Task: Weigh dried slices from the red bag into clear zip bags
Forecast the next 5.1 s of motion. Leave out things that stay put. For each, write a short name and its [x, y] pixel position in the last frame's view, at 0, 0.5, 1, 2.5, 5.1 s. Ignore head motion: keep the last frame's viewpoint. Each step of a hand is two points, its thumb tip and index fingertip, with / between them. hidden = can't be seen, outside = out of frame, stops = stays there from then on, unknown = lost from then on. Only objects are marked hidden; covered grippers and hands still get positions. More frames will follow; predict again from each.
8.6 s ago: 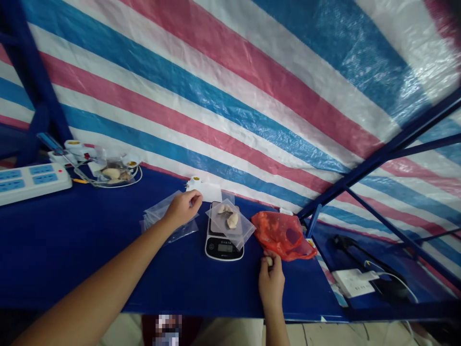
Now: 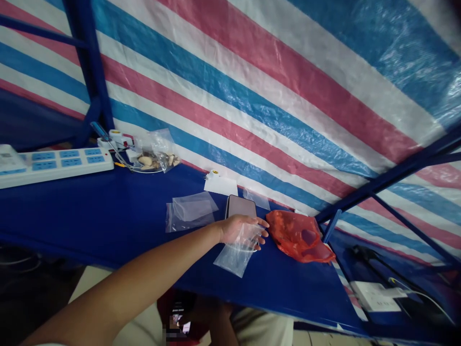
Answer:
clear zip bag: [238, 250] [238, 251] [240, 282] [272, 258] [246, 212]
left hand: [256, 221]/[267, 227] [256, 222]/[268, 228] [268, 272]/[284, 277] [266, 230]/[281, 254] [269, 279]/[268, 282]

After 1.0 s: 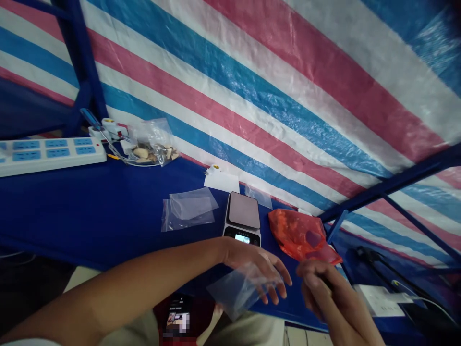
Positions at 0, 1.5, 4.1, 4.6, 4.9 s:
clear zip bag: [241, 288] [277, 263] [248, 210] stops
pale dried slice: hidden hidden hidden [334, 234] [296, 225]
dark dried slice: hidden hidden hidden [343, 213] [283, 214]
left hand: [273, 280]/[290, 285] [270, 233]/[287, 259] [272, 284]/[271, 288] [233, 180]/[227, 189] [236, 188]/[231, 195]
right hand: [303, 285]/[295, 284] [302, 252]/[301, 254] [301, 217]/[301, 223] [338, 225]/[341, 228] [284, 221]/[287, 225]

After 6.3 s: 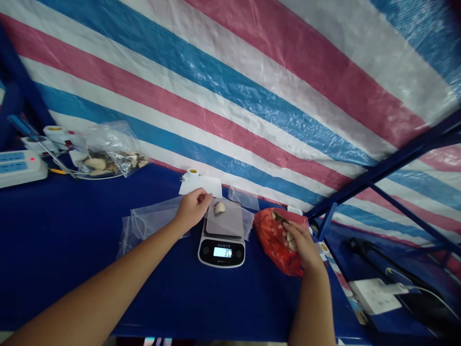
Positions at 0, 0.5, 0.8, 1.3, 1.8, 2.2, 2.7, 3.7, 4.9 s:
pale dried slice: [290, 238] [306, 243] [295, 232] [263, 227] [260, 226] [258, 228] [247, 224] [230, 213] [230, 214]
dark dried slice: [279, 218] [284, 235] [284, 235] hidden hidden hidden hidden hidden [287, 218]
left hand: [211, 195]/[205, 203] [212, 197]/[205, 204] [213, 197]/[206, 204] [213, 196]/[206, 204] [213, 197]/[206, 205] [215, 199]/[208, 207] [217, 203]/[211, 208] [219, 203]/[212, 209] [206, 192]/[203, 198]
right hand: [283, 222]/[281, 228] [306, 228]/[299, 232] [300, 232]/[298, 214] [264, 224]/[265, 217] [263, 218]/[262, 220] [260, 219]/[262, 224] [251, 220]/[254, 224] [250, 228]/[241, 222] [291, 221]/[288, 220]

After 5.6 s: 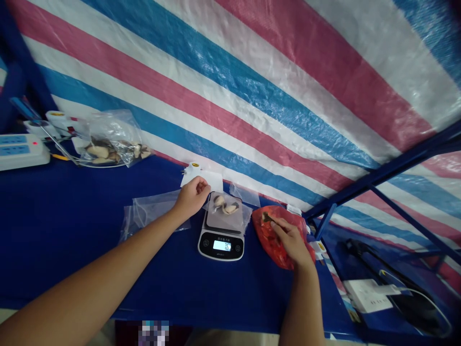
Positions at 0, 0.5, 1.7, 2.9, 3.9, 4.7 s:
pale dried slice: [230, 209] [226, 207] [225, 207] [225, 206] [229, 220] [235, 208]
dark dried slice: [269, 219] [232, 217] [232, 217] [233, 217] hidden hidden
left hand: [209, 188]/[207, 189] [220, 196]/[215, 197] [203, 179]/[199, 178] [191, 187]/[198, 190] [193, 184]/[198, 185] [194, 185]/[199, 185]
right hand: [270, 222]/[266, 221] [240, 221]/[249, 222] [263, 213]/[261, 218] [248, 210]/[250, 211] [252, 192]/[235, 195] [263, 188]/[252, 190]

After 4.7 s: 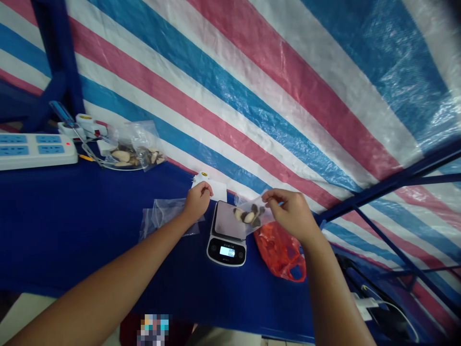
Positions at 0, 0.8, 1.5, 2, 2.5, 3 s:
left hand: [207, 193]/[211, 194] [221, 196]/[221, 196] [209, 191]/[211, 190] [208, 185]/[211, 190] [209, 200]/[212, 204] [219, 192]/[205, 200]
right hand: [272, 203]/[263, 204] [273, 199]/[267, 191] [261, 199]/[258, 197] [269, 227]/[273, 242] [272, 233]/[276, 251] [270, 233]/[275, 251]

